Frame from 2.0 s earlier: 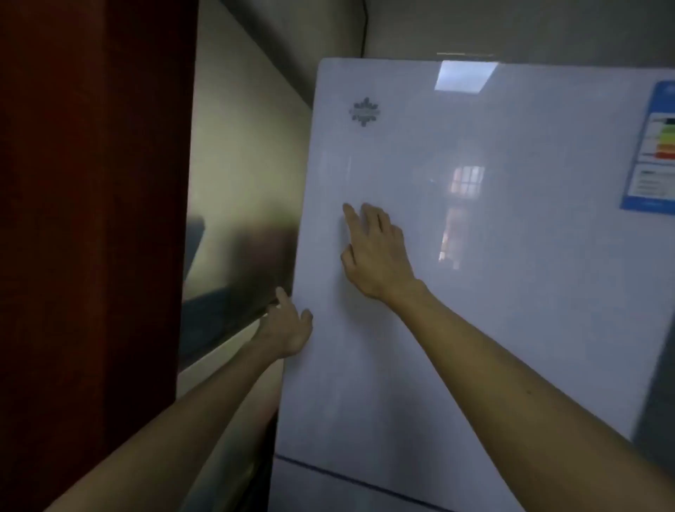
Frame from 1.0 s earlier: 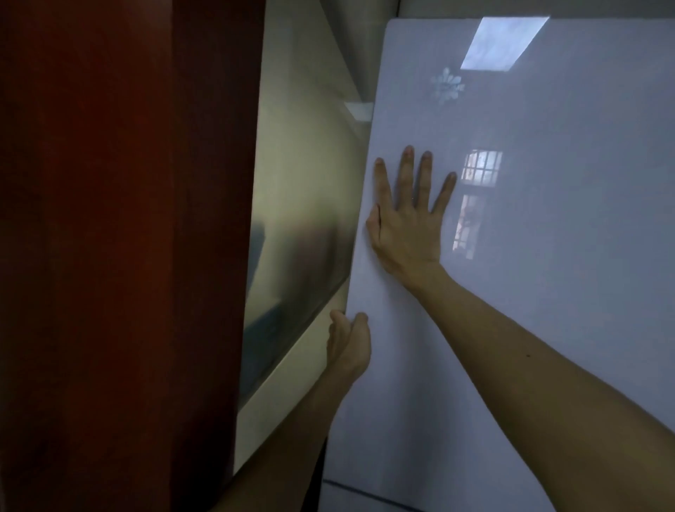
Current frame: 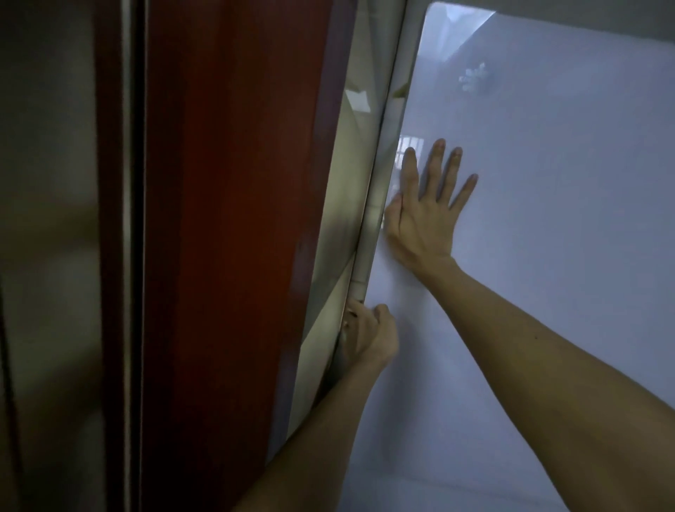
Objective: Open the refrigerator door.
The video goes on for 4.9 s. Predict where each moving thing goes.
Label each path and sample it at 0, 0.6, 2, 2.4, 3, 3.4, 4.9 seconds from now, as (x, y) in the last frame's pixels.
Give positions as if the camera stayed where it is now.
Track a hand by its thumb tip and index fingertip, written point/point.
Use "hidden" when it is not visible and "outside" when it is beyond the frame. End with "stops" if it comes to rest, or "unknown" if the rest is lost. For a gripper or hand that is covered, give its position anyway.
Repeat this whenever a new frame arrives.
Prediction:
white refrigerator door: (538, 274) (620, 306) outside outside outside outside outside
left hand: (375, 307)/(358, 308) (420, 363)/(379, 353) unknown
right hand: (398, 190)/(416, 150) (456, 201)/(479, 135) unknown

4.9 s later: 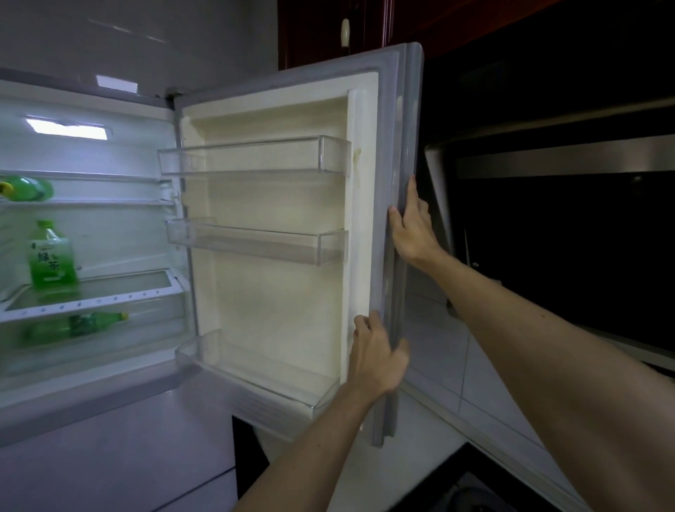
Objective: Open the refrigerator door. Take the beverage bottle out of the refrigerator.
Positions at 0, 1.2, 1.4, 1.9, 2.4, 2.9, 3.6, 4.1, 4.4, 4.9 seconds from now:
white refrigerator door: (290, 248) (314, 239) stops
left hand: (403, 337)/(382, 312) outside outside outside (2, 296)/outside (20, 274)/outside (35, 259)/(28, 260) (34, 266)/(52, 277) (23, 262)/(52, 264) (20, 265)/(46, 264)
right hand: (390, 206)/(413, 176) (72, 363)/(87, 310) (6, 374)/(26, 321) (14, 320)/(24, 281) (68, 275)/(74, 246) (73, 257)/(75, 233) (55, 239)/(68, 220) (40, 246)/(62, 227) (30, 248)/(49, 228) (32, 241)/(49, 221)

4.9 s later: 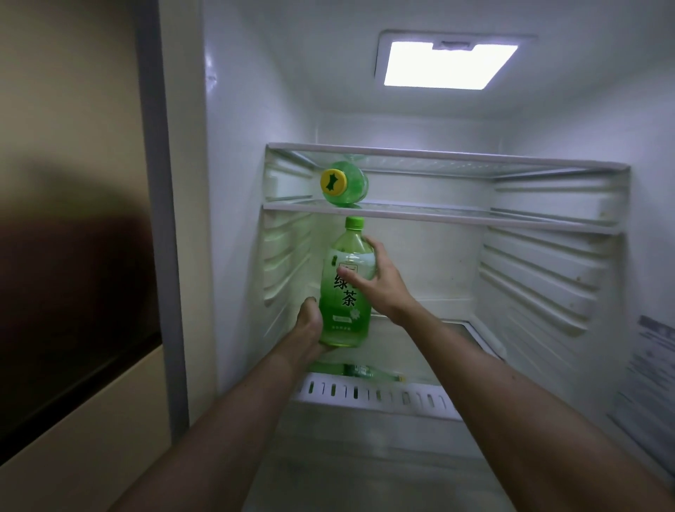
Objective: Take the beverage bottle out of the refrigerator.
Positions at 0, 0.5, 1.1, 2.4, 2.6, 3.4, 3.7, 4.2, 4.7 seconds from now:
large green tea bottle: (348, 287) (349, 308) (370, 364) hidden hidden hidden hidden hidden hidden
green bottle cap: (354, 223) (356, 228) (382, 234) hidden hidden hidden hidden hidden hidden
left hand: (316, 301)/(343, 304) (312, 327)/(349, 333) (317, 377)/(375, 394) unknown
right hand: (338, 270)/(359, 238) (336, 284)/(366, 244) (351, 333)/(397, 260) unknown

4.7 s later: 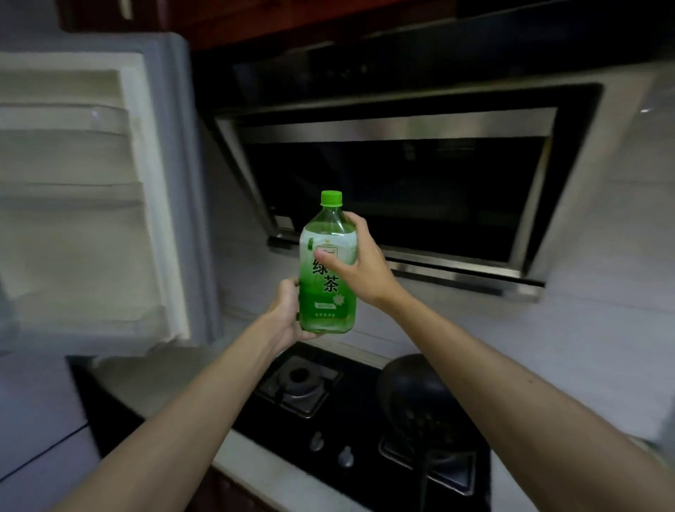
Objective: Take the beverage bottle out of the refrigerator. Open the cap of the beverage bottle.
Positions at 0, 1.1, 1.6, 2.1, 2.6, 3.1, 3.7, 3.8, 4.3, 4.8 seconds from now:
large green tea bottle: (328, 269) outside outside outside outside outside outside outside outside outside
green bottle cap: (331, 198) outside outside (640, 466) (602, 497) outside (616, 503) (615, 500) (613, 498) hidden
left hand: (301, 284)/(327, 293) (672, 436)/outside (650, 508)/outside outside outside outside outside outside outside outside
right hand: (312, 251)/(337, 213) outside outside outside/(643, 482) outside/(605, 502) outside (589, 503)/(610, 511) (589, 490)/outside (585, 488)/outside outside/(579, 484)

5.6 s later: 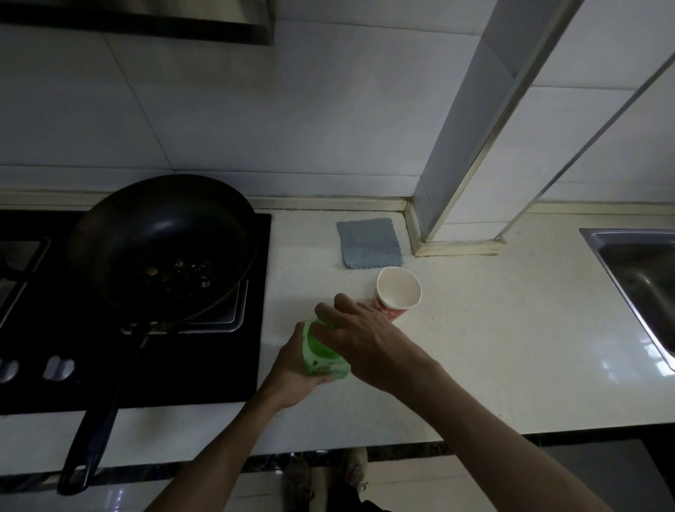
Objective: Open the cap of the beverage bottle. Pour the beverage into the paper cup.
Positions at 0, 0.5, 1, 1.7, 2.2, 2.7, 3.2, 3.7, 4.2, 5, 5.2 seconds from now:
large green tea bottle: (323, 350) (321, 349) (326, 350) (331, 346) (332, 346) (330, 347) (328, 342) (334, 284) (323, 274) (329, 275) (332, 264)
green bottle cap: hidden (334, 323) (372, 346) (411, 369) stops
red and white paper cup: (398, 292) (398, 292) (398, 292) (398, 292) (398, 292) (398, 292) (398, 292) (398, 292) (398, 292) (397, 274) (404, 263)
left hand: (337, 378)/(321, 331) (340, 378)/(322, 327) (339, 379)/(322, 326) (347, 382)/(325, 329) (350, 383)/(325, 330) (340, 388)/(323, 334) (338, 380)/(309, 319) (328, 326)/(313, 277) (316, 317)/(293, 259) (317, 313)/(311, 264) (321, 300)/(309, 247)
right hand: (342, 361)/(313, 327) (315, 321)/(335, 305) (351, 346)/(319, 323) (406, 379)/(409, 366) (406, 377)/(407, 363) (345, 378)/(364, 322) (331, 353)/(343, 300) (352, 308)/(383, 263) (387, 326)/(421, 295) (380, 295)/(399, 265) (388, 285)/(408, 254)

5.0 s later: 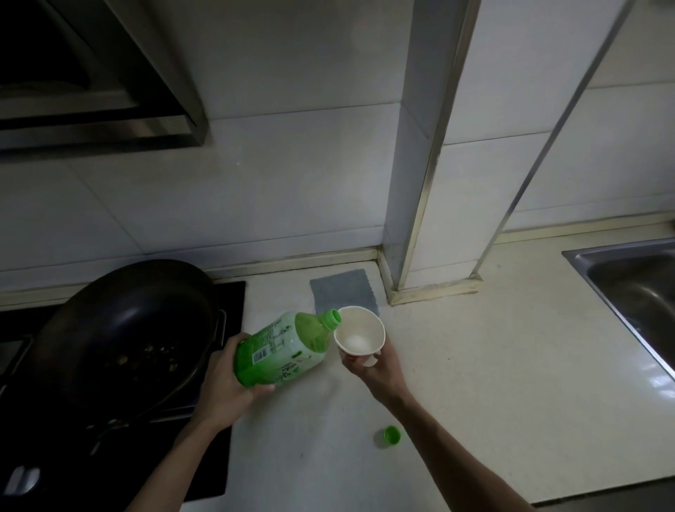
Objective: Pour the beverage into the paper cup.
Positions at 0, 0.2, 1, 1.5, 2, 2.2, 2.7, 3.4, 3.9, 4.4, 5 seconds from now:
large green tea bottle: (283, 349) (285, 336) (281, 316) (283, 313) (285, 314) (286, 314) (286, 316) (285, 312) (284, 310) (279, 311) (281, 343)
red and white paper cup: (359, 336) (361, 325) (370, 326) (375, 331) (374, 335) (376, 337) (377, 339) (375, 343) (370, 348) (376, 349) (395, 349)
left hand: (274, 391)/(261, 341) (276, 377)/(259, 323) (259, 351)/(247, 293) (258, 344)/(250, 284) (257, 345)/(253, 283) (259, 345)/(255, 283) (256, 345)/(256, 283) (248, 341)/(256, 278) (245, 333)/(255, 273) (238, 334)/(249, 274) (273, 385)/(252, 332)
right hand: (345, 359)/(361, 325) (349, 349)/(365, 314) (357, 353)/(377, 313) (361, 358)/(381, 318) (361, 361)/(382, 321) (362, 363)/(381, 323) (364, 366)/(382, 327) (364, 369)/(381, 330) (358, 374)/(376, 333) (362, 376)/(382, 337) (378, 374)/(400, 337)

